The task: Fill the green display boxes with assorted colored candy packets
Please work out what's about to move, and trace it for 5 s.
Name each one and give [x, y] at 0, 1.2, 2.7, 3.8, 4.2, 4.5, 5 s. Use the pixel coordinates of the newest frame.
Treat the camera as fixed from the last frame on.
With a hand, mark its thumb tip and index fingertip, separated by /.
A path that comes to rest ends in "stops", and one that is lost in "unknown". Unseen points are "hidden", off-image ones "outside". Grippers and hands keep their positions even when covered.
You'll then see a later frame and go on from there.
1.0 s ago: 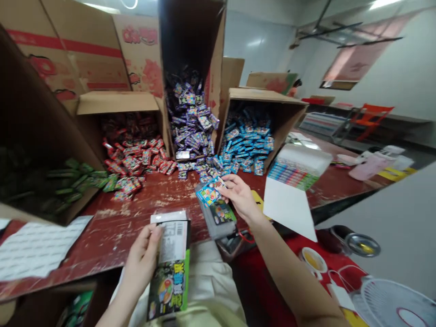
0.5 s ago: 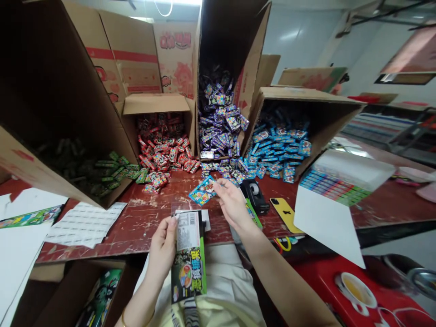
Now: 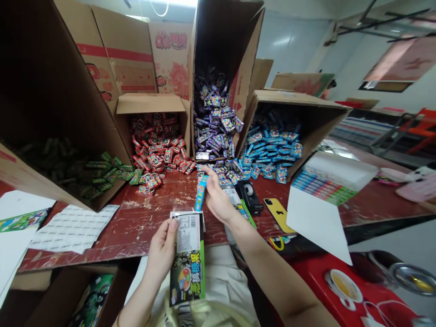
green and black candy package: [187, 258] [184, 270] [169, 247] [160, 262] [152, 257] [149, 261] [145, 265]
purple candy packet: hidden hidden [200, 188] [153, 218] hidden hidden hidden
red candy packet: hidden hidden hidden hidden [146, 179] [145, 189] [144, 215]
left hand: [176, 220]/[182, 222] [178, 230]/[185, 234] [160, 220]/[160, 222] [152, 230]/[156, 232] [136, 232]/[140, 236] [133, 233]/[138, 233] [132, 232]/[139, 234]
right hand: [208, 176]/[202, 171] [204, 197]/[205, 185] [202, 193]/[202, 188] [159, 230]/[161, 223] [145, 183]/[150, 176] [144, 198]/[149, 192] [145, 211]/[145, 208]

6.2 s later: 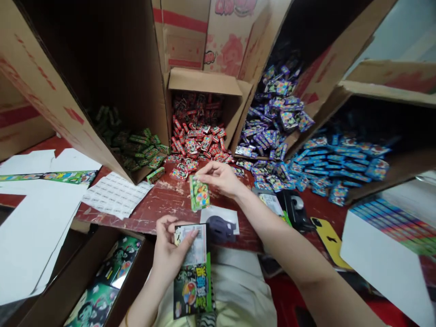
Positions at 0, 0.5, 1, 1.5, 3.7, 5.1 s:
green and black candy package: [191, 271] [201, 279] [202, 276] [203, 279] [191, 276] [199, 236]
green candy packet: [199, 193] [195, 229] hidden hidden hidden hidden
left hand: [194, 230]/[174, 220] [201, 236]/[182, 222] [198, 240]/[181, 221] [200, 233]/[197, 231] [208, 228]/[198, 226] [184, 228]/[172, 212]
right hand: [198, 181]/[200, 180] [205, 232]/[202, 226] [213, 242]/[216, 226] [207, 232]/[207, 234] [209, 211]/[211, 195] [239, 252]/[242, 230]

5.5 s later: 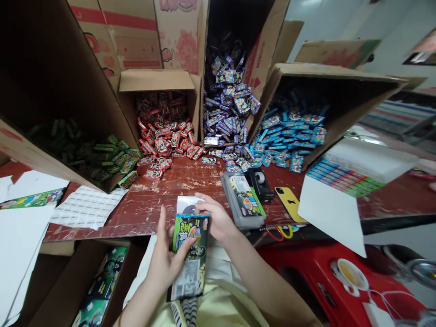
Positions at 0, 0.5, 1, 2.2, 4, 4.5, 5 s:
green and black candy package: [189, 257] [186, 253] [182, 257] [187, 253] [358, 166] [361, 166] hidden
left hand: [189, 238]/[168, 210] [185, 231]/[167, 214] [178, 219]/[171, 217] [193, 221]/[185, 216] unknown
right hand: [198, 200]/[200, 193] [197, 220]/[208, 208] [188, 215]/[198, 196] [196, 205]/[200, 205] [354, 169]/[353, 163] [358, 169]/[351, 164] [278, 184]/[269, 177]

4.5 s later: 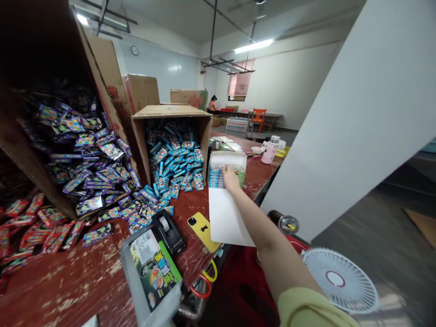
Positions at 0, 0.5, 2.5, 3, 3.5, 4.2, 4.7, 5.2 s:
green and black candy package: [155, 266] [155, 266] outside outside outside outside hidden hidden
blue candy packet: hidden hidden hidden hidden hidden hidden [174, 186] [157, 208]
right hand: [226, 174]/[223, 171] [170, 232]/[158, 230] outside outside outside outside [170, 185]/[175, 184] [152, 209]/[160, 194]

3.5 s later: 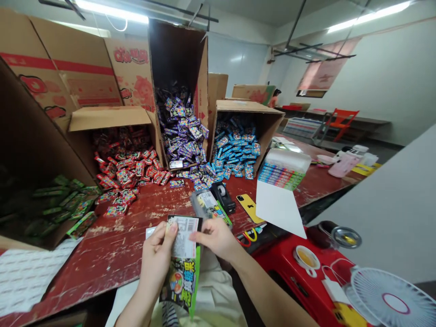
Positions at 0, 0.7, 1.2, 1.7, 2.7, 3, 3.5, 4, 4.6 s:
green and black candy package: [181, 264] [176, 247] hidden hidden [166, 285] [153, 288] [150, 279] [162, 290] [158, 294]
blue candy packet: hidden hidden [231, 167] [225, 175] [176, 295] [188, 314] [205, 246] [170, 219] [158, 233]
left hand: [178, 226]/[181, 232] [163, 223]/[166, 227] unknown
right hand: [187, 238]/[195, 244] [185, 242]/[179, 246] [229, 165]/[232, 166] [223, 174]/[227, 167] [151, 198]/[158, 194] [179, 269]/[180, 276] [199, 239]/[197, 243] [170, 216]/[168, 209] [164, 243]/[164, 234]

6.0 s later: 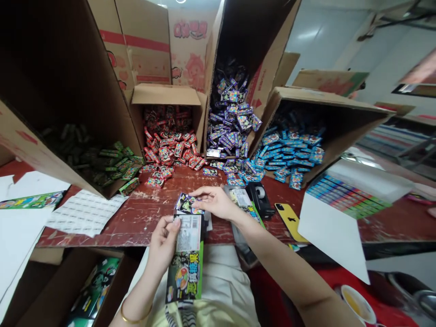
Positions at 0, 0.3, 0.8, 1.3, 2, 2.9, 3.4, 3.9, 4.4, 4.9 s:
green and black candy package: [186, 258] [187, 259] [180, 262] [168, 249] [165, 260] [168, 262] [172, 250] [161, 250] [156, 258] [179, 267]
purple candy packet: [189, 204] [196, 207] [180, 217] hidden hidden hidden hidden hidden hidden hidden
red candy packet: hidden hidden hidden [160, 177] [170, 184] [167, 217] hidden hidden hidden hidden
green candy packet: [129, 185] [129, 185] [129, 185] [129, 185] [129, 185] [129, 185] [129, 185] [129, 185] [156, 187] [183, 215]
left hand: [180, 220]/[179, 223] [186, 222]/[185, 223] [175, 223]/[177, 219] [163, 220]/[156, 216] [158, 226]/[147, 221] [167, 227]/[154, 223] [171, 227]/[163, 226] [154, 224]/[148, 227] [148, 223]/[141, 222] [180, 228]/[168, 218]
right hand: [194, 206]/[191, 196] [200, 210]/[198, 202] [188, 225]/[190, 227] [153, 190]/[156, 179] [173, 183]/[175, 177] [160, 221]/[160, 216] [180, 230]/[179, 225] [137, 188]/[133, 182] [151, 184]/[152, 173] [183, 215]/[168, 206]

